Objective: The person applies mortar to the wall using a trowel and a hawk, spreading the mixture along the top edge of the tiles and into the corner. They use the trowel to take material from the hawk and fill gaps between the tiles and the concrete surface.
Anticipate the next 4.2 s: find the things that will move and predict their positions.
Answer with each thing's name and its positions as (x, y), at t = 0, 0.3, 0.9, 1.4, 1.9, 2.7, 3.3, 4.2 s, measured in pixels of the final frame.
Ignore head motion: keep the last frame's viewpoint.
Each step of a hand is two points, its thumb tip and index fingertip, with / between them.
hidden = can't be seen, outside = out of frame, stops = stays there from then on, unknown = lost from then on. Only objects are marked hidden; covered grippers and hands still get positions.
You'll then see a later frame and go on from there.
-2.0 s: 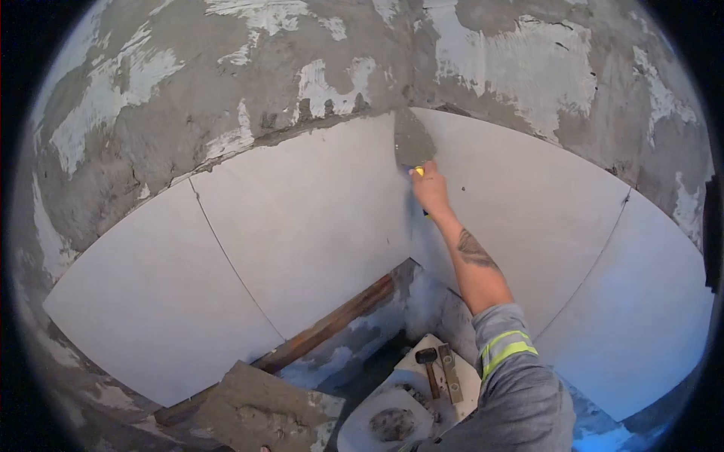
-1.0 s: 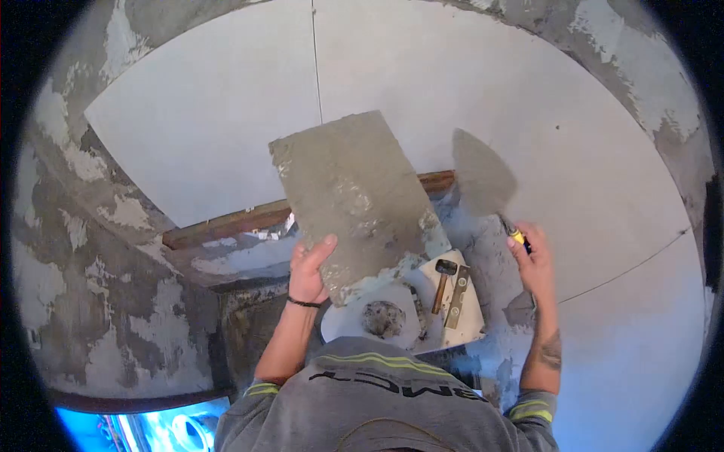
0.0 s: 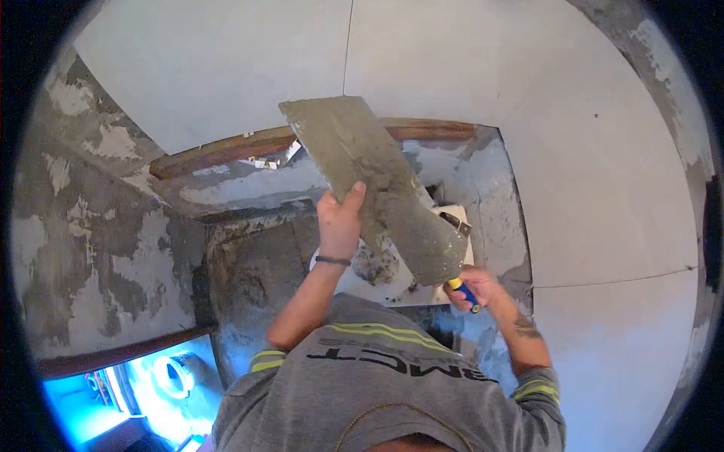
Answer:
pointed trowel with blue and yellow handle: (434, 255) (431, 253) (439, 235) (592, 47) (576, 26) (607, 48) (619, 37) (618, 40)
mortar-covered rectangular board (hawk): (356, 167) (352, 156) (347, 158) (334, 194) (283, 190) (284, 170) (273, 159) (275, 160)
left hand: (358, 182)/(360, 175) (359, 180)/(360, 174) (339, 174)/(341, 170) (309, 214)/(309, 204) (259, 205)/(268, 209) (262, 180)/(268, 188) (253, 173)/(263, 186) (253, 173)/(262, 184)
right hand: (458, 266)/(445, 285) (460, 259)/(445, 272) (448, 256)/(426, 272) (592, 71)/(574, 64) (588, 44)/(579, 53) (630, 57)/(635, 75) (640, 41)/(647, 57) (644, 48)/(649, 56)

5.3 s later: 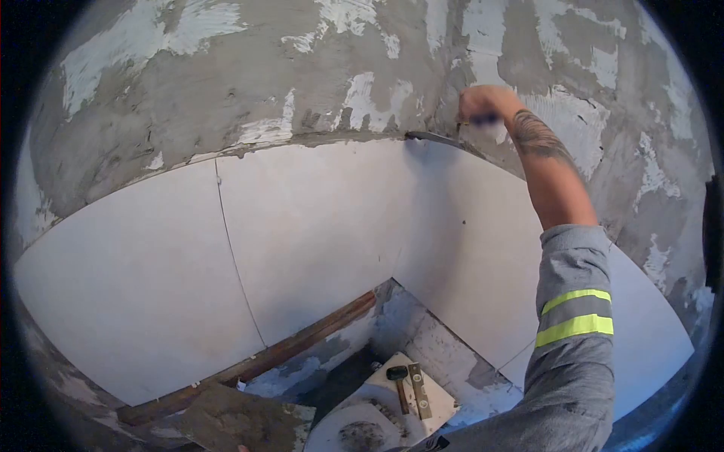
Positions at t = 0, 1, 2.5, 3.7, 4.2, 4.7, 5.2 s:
pointed trowel with blue and yellow handle: (455, 141) (391, 377) (324, 215) (311, 396) (288, 323) (267, 198) (288, 204)
mortar-covered rectangular board (hawk): (246, 429) (295, 423) outside (248, 448) (266, 433) (243, 422) (240, 419)
left hand: (241, 445)/(250, 447) outside/(266, 447) outside outside outside/(254, 450) outside/(238, 446) outside/(228, 443)
right hand: (468, 117)/(478, 121) (428, 351)/(423, 339) (336, 254)/(347, 244) (354, 411)/(355, 395) (318, 357)/(326, 344) (300, 224)/(296, 230) (322, 224)/(319, 234)

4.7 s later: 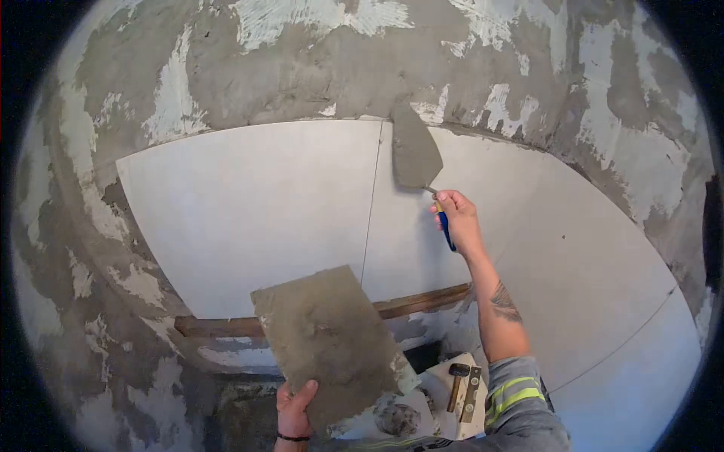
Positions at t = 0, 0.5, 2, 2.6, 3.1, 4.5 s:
pointed trowel with blue and yellow handle: (419, 164) (433, 174) (477, 140) (474, 136) (503, 133) (493, 141)
mortar-covered rectangular board (hawk): (331, 344) (326, 344) (323, 359) stops
left hand: (312, 381)/(312, 366) (307, 372)/(300, 363) (304, 381)/(297, 375) (311, 382)/(305, 376) (314, 379)/(309, 371) (315, 380)/(310, 372)
right hand: (441, 190)/(435, 196) (457, 197)/(452, 205) (509, 132)/(521, 143) (510, 122)/(522, 135) (527, 116)/(538, 126) (517, 121)/(535, 135)

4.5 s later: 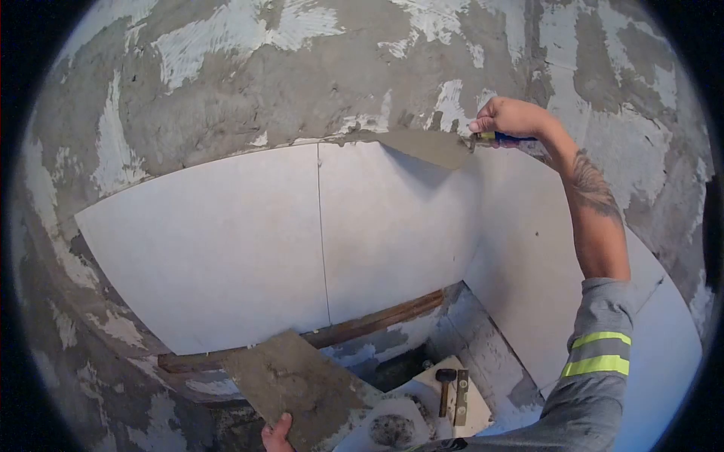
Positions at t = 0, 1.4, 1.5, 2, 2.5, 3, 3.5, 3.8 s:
pointed trowel with blue and yellow handle: (443, 148) (489, 151) (464, 210) (448, 341) (419, 381) (377, 319) (358, 177) (351, 180)
mortar-covered rectangular board (hawk): (297, 392) (315, 415) (322, 409) (357, 408) (332, 395) (302, 389) (279, 380) (266, 384)
left hand: (286, 414)/(282, 406) (305, 439)/(298, 430) (306, 440)/(299, 429) (333, 445)/(324, 421) (326, 431)/(320, 417) (297, 433)/(292, 414) (268, 423)/(264, 407) (258, 420)/(253, 408)
right hand: (470, 123)/(492, 136) (515, 134)/(526, 142) (509, 196)/(512, 204) (482, 327)/(483, 321) (446, 404)/(461, 392) (399, 345)/(416, 339) (376, 211)/(374, 217) (379, 203)/(379, 211)

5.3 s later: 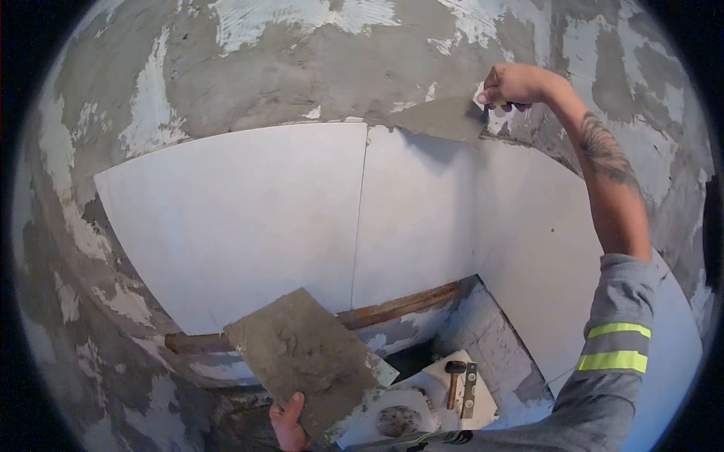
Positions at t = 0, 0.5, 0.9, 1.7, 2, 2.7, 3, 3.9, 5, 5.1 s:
pointed trowel with blue and yellow handle: (456, 119) (461, 143) (472, 158) (476, 119) (504, 123) (481, 314) (479, 220) (455, 176) (509, 311) (505, 330)
mortar-covered rectangular board (hawk): (308, 364) (313, 370) (320, 368) (325, 376) (335, 381) (390, 362) (370, 374) (311, 392) (403, 366) (400, 360)
left hand: (299, 394)/(287, 388) (304, 400)/(292, 391) (309, 398)/(298, 389) (321, 404)/(309, 394) (330, 407)/(318, 399) (362, 402)/(355, 382) (342, 418)/(335, 396) (292, 432)/(290, 419) (376, 393)/(374, 379) (383, 388)/(382, 376)
right hand: (481, 96)/(497, 103) (496, 156)/(496, 166) (505, 155)/(508, 167) (496, 93)/(510, 97) (519, 99)/(531, 106) (515, 297)/(517, 293) (494, 254)/(497, 252) (446, 211)/(456, 208) (532, 336)/(535, 330) (525, 360)/(532, 351)

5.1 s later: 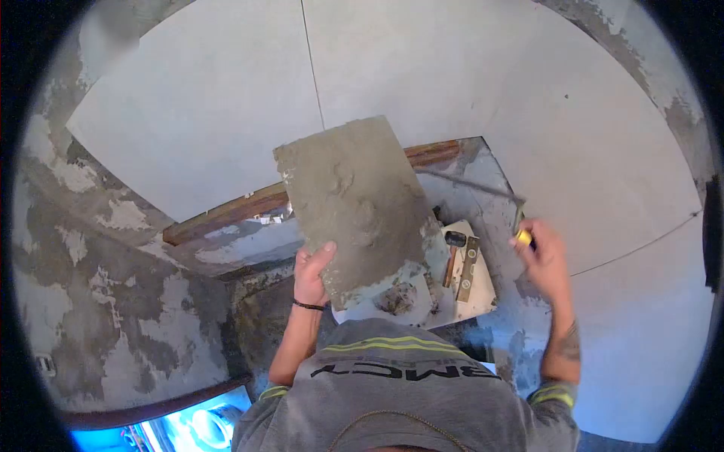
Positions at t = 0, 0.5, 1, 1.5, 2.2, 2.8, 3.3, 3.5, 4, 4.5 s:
pointed trowel with blue and yellow handle: (492, 193) (463, 229) (522, 106) (542, 21) (539, 25) (565, 19) (565, 9) (563, 10) (574, 10) (564, 12)
mortar-covered rectangular board (hawk): (355, 212) (353, 189) (361, 197) (304, 214) (285, 200) (304, 194) (298, 192) stops
left hand: (333, 245)/(336, 231) (341, 233)/(341, 220) (318, 253)/(319, 228) (280, 267)/(286, 255) (264, 243)/(269, 235) (278, 230)/(282, 222) (276, 227)/(282, 224) (277, 228)/(283, 224) (281, 237)/(283, 232) (273, 230)/(280, 231)
right hand: (515, 240)/(525, 230) (478, 280)/(487, 278) (513, 146)/(527, 141) (544, 32)/(535, 35) (558, 30)/(549, 38) (581, 23)/(592, 37) (581, 3)/(586, 10) outside/(583, 4) (587, 0)/(599, 8) (577, 22)/(582, 33)

